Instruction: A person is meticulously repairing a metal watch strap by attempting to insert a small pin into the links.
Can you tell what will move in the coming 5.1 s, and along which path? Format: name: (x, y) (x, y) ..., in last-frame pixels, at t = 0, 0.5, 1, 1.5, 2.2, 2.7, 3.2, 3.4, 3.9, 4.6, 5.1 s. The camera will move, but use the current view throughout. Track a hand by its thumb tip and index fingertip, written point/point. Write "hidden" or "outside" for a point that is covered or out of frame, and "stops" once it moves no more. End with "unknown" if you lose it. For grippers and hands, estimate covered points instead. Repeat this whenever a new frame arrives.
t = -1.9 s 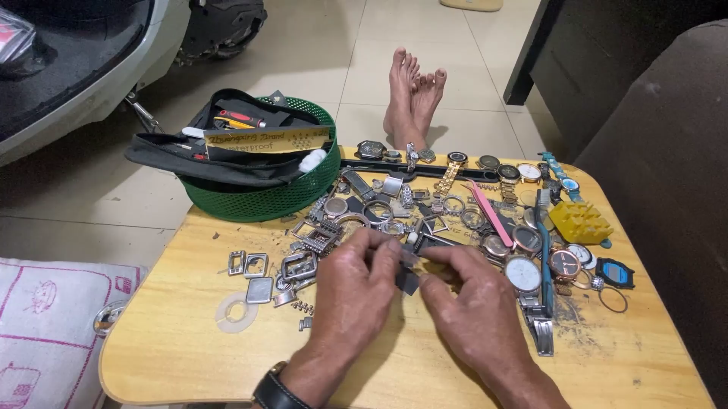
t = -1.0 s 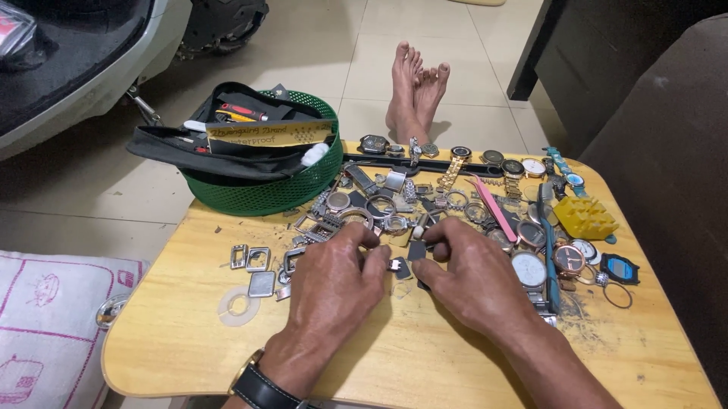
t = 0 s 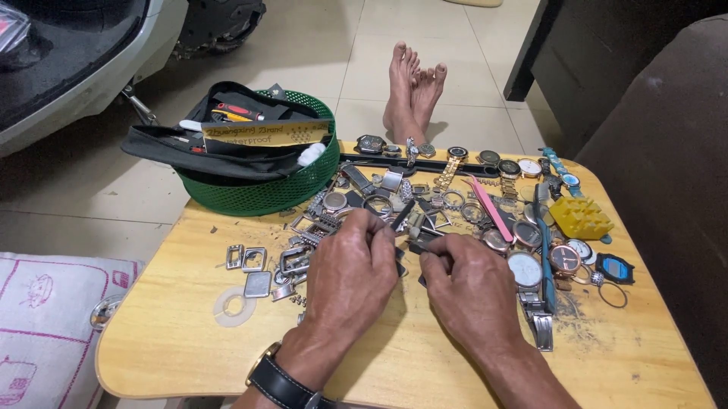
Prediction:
small piece of sandpaper: (419, 245) (436, 236) (433, 235) (429, 244) (428, 258) (435, 259) (426, 249) (433, 263) (427, 254) (441, 255) (437, 255)
left hand: (387, 234)/(386, 238) (425, 259)/(423, 261) (421, 257)/(427, 252) (417, 264)/(421, 261) (413, 262)/(421, 253) (424, 262)/(426, 249) (429, 268)/(423, 247) (425, 268)/(427, 270) (431, 271)/(433, 278) (357, 245)/(353, 240) (309, 273)/(287, 241)
right hand: (430, 262)/(429, 257) (442, 252)/(437, 256) (436, 260)/(435, 251) (435, 267)/(436, 244) (443, 265)/(433, 250) (448, 263)/(429, 252) (438, 257)/(431, 252) (439, 253)/(431, 254) (437, 257)/(429, 261) (453, 245)/(443, 252) (443, 250)/(438, 249)

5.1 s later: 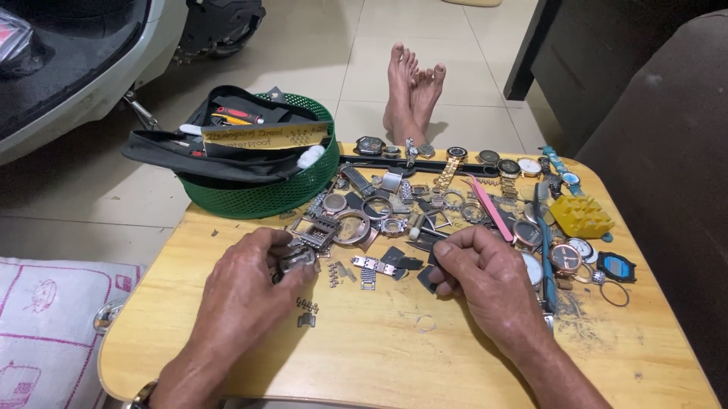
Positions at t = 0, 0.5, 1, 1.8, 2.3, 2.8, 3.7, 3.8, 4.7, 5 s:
small piece of sandpaper: (437, 257) (434, 256) (434, 257) (433, 258) (432, 259) (431, 261) (433, 252) (433, 257) (422, 260) (425, 259)
silver watch clasp: (300, 262) (300, 262) (300, 262) (300, 262) (300, 262) (307, 270) (426, 262) (421, 242) (414, 265) (417, 268)
square silver watch case: (291, 257) (282, 242) stops
left hand: (309, 276)/(287, 245) (290, 263)/(285, 252) (240, 262)/(237, 253) (237, 272)/(225, 254) (236, 276)/(222, 264) (311, 290)/(297, 273) (422, 248)/(430, 248) (427, 254)/(428, 241) (403, 249)/(415, 248) (411, 251)/(417, 245)
right hand: (442, 252)/(438, 251) (440, 254)/(436, 252) (441, 252)/(436, 251) (438, 253)/(435, 253) (438, 254)/(433, 254) (436, 254)/(432, 254) (444, 246)/(432, 234) (441, 248)/(428, 239) (430, 259)/(424, 245) (433, 257)/(431, 246)

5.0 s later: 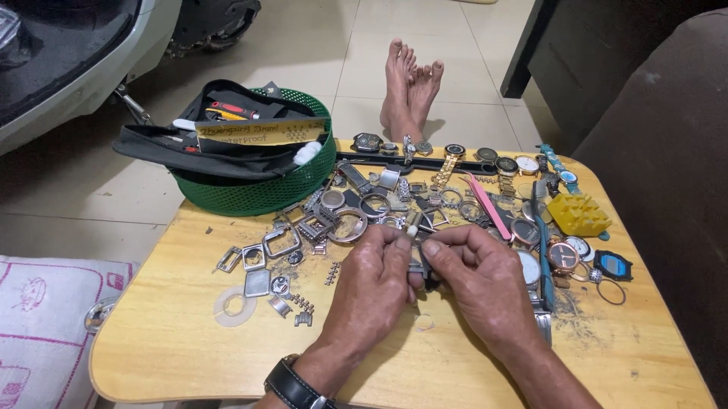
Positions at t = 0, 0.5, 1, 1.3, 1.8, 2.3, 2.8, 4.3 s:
small piece of sandpaper: (423, 257) (417, 258) (422, 256) (438, 235) (409, 244) (403, 254) (407, 256) (413, 248)
silver watch clasp: (415, 266) (413, 264) (381, 235) (373, 233) (393, 245) (397, 257) (402, 260) (414, 267)
left hand: (409, 248)/(415, 243) (407, 249)/(411, 240) (367, 230)/(372, 223) (357, 227)/(361, 221) (380, 238)/(389, 234) (390, 247)/(397, 230) (397, 249)/(405, 236) (405, 253)/(405, 237)
right hand: (431, 254)/(429, 244) (424, 258)/(425, 248) (431, 252)/(433, 244) (453, 235)/(460, 224) (425, 247)/(420, 234) (415, 259)/(413, 253) (420, 259)/(414, 247) (423, 248)/(423, 238)

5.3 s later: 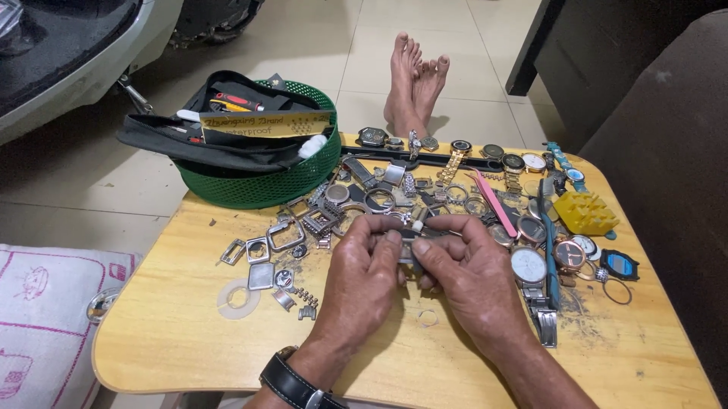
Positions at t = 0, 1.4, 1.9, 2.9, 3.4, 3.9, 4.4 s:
silver watch clasp: (406, 254) (418, 266) (418, 265) (419, 270) (403, 266) (421, 270) (419, 270)
left hand: (397, 243)/(402, 225) (412, 253)/(415, 236) (412, 252)/(414, 236) (405, 251)/(413, 234) (397, 243)/(401, 223) (409, 251)/(413, 229) (404, 250)/(409, 227)
right hand: (423, 253)/(430, 224) (429, 249)/(433, 228) (431, 244)/(434, 229) (426, 243)/(432, 231) (415, 258)/(404, 246) (426, 242)/(426, 234) (427, 245)/(431, 232)

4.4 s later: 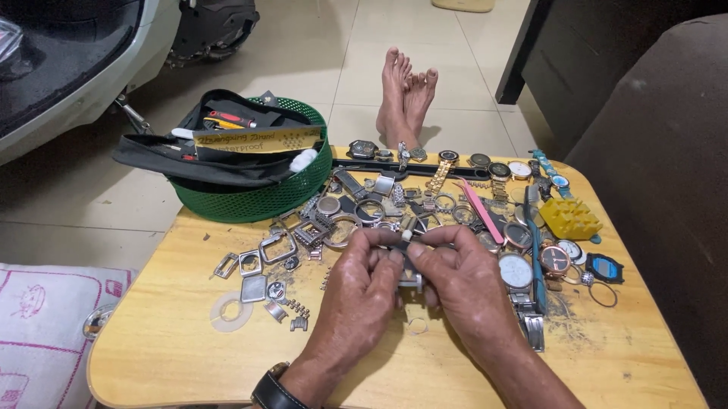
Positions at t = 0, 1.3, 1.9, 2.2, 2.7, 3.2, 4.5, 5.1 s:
small piece of sandpaper: (406, 253) (408, 255) (408, 257) (406, 257) (407, 273) (422, 261) (408, 260) (425, 251)
silver watch clasp: (411, 279) (411, 281) (408, 284) (405, 282) (398, 281) (418, 279) (404, 270) (417, 259)
left hand: (395, 260)/(400, 237) (397, 258)/(402, 241) (394, 259)/(400, 242) (393, 258)/(399, 241) (394, 256)/(399, 237) (408, 275)/(416, 261) (398, 258)/(402, 239) (410, 270)/(407, 247)
right hand: (418, 254)/(422, 242) (422, 256)/(425, 244) (420, 267)/(421, 249) (420, 262)/(420, 245) (417, 267)/(413, 260) (430, 254)/(430, 242) (416, 269)/(416, 246) (435, 249)/(439, 238)

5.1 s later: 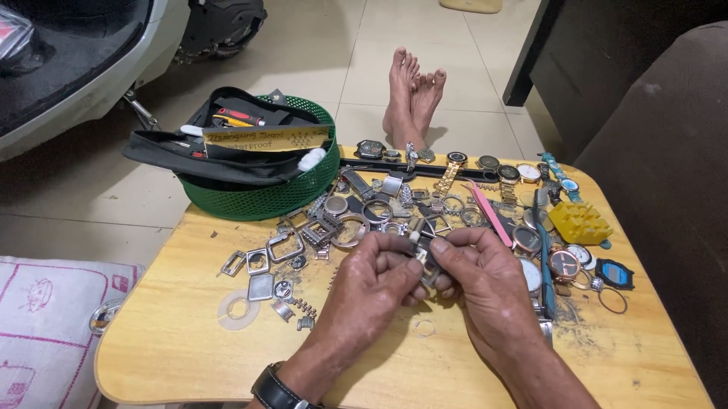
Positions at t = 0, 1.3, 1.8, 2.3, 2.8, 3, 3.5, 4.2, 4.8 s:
small piece of sandpaper: (430, 252) (421, 249) (415, 249) (413, 248) (410, 247) (412, 247) (411, 247) (413, 247) (416, 253)
silver watch clasp: (422, 260) (423, 283) (418, 283) (415, 280) (414, 285) stops
right hand: (440, 250)/(444, 240) (428, 254)/(435, 238) (428, 253)/(432, 242) (426, 259)/(431, 239) stops

